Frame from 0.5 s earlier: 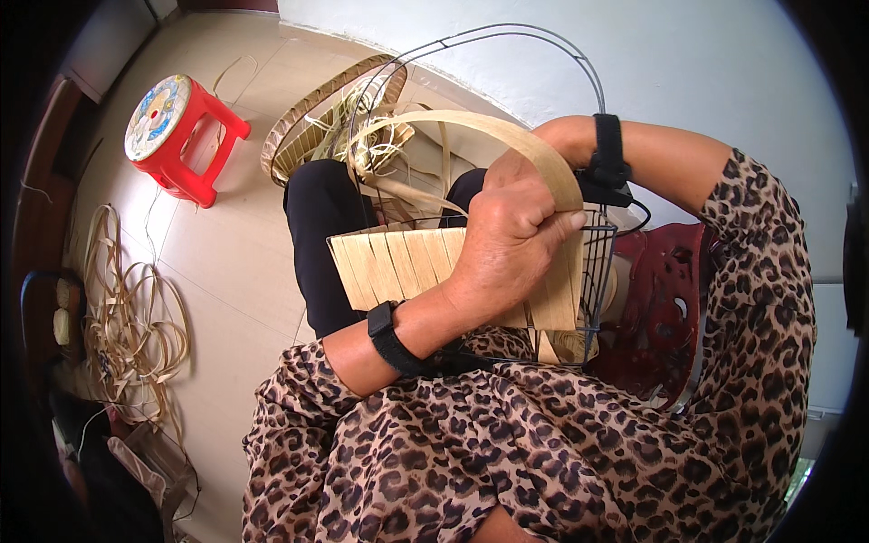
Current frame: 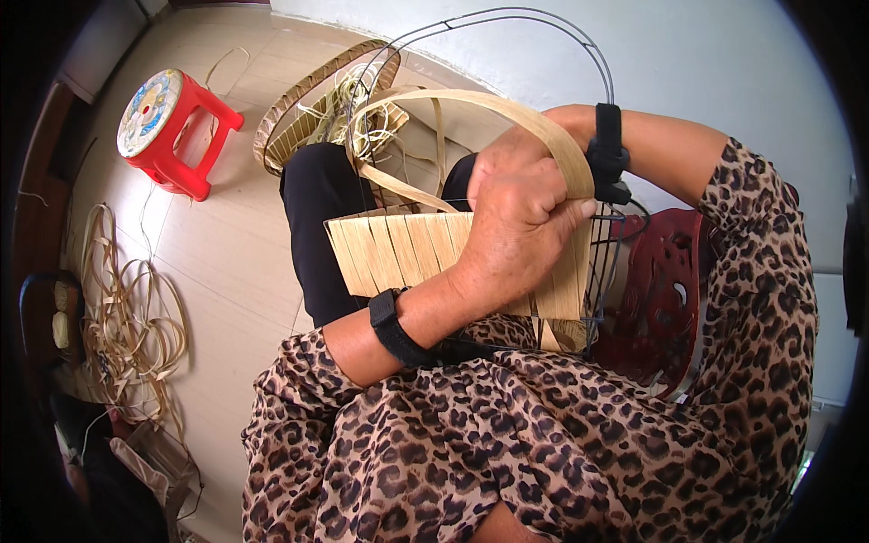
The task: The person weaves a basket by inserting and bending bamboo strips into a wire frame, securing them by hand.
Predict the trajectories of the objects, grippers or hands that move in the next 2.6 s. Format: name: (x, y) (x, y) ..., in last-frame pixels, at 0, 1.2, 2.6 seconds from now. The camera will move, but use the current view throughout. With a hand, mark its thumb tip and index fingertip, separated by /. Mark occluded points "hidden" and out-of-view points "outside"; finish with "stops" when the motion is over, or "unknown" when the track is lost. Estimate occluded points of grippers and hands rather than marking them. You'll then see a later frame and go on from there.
partly woven wire basket frame: (455, 248) (476, 266) (470, 262)
long bamboo strip: (523, 115) (568, 158) (542, 144)
left hand: (594, 194)/(588, 186) (594, 220)/(593, 210) (577, 187)/(586, 176)

